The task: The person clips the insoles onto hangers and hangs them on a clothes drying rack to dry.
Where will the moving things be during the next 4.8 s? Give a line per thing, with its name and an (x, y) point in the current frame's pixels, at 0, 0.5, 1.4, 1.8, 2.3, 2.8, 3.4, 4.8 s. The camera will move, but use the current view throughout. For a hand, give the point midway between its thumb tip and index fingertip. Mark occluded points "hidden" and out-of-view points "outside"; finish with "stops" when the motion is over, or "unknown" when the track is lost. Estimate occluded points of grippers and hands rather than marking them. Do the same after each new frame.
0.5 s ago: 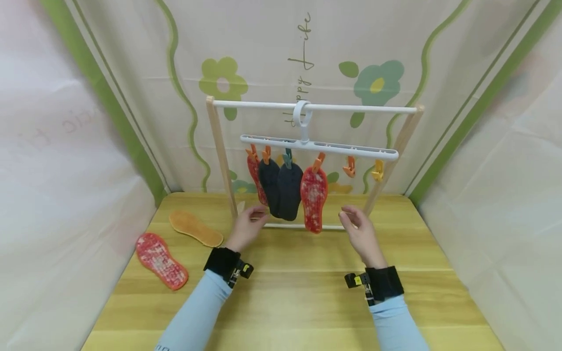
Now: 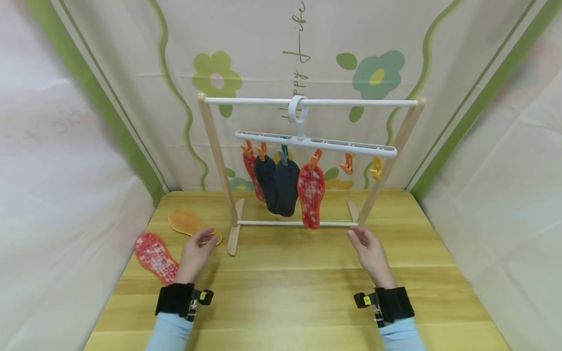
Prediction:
red patterned insole: (158, 259) (158, 259) (159, 255) (160, 255) (162, 251) (175, 236) (221, 227) (305, 215)
left hand: (212, 234) (152, 256) (136, 249) (139, 248) (139, 239) (160, 225) (210, 222) (300, 206)
right hand: (351, 232) (350, 239) (354, 247) (360, 243) (359, 235) (355, 231) (354, 202) (345, 154)

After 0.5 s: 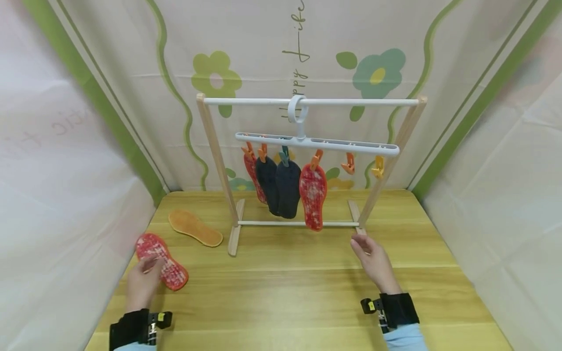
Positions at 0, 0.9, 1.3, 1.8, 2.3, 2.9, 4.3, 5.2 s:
red patterned insole: (163, 261) (162, 258) (163, 258) (165, 254) (177, 239) (222, 230) (307, 216) (329, 212)
left hand: (155, 259) (139, 252) (142, 252) (142, 243) (162, 229) (211, 225) (302, 208) (323, 203)
right hand: (353, 240) (358, 248) (364, 244) (362, 236) (359, 232) (357, 202) (346, 154) (345, 151)

